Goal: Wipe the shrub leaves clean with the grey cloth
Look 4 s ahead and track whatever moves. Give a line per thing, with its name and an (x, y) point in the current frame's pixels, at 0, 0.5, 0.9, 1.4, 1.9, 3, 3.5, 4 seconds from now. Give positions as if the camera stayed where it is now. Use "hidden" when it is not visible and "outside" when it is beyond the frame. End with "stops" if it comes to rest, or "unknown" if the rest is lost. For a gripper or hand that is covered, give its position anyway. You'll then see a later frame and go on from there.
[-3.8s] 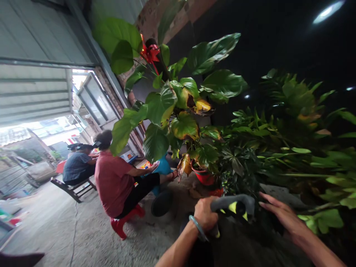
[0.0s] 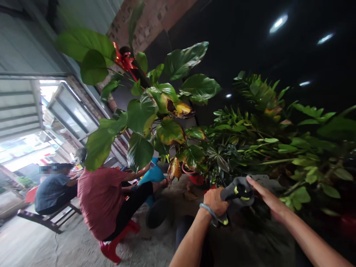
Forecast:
grey cloth with yellow patches: (237, 193) (235, 197) (232, 201) (219, 188) (228, 195) (220, 165) hidden hidden

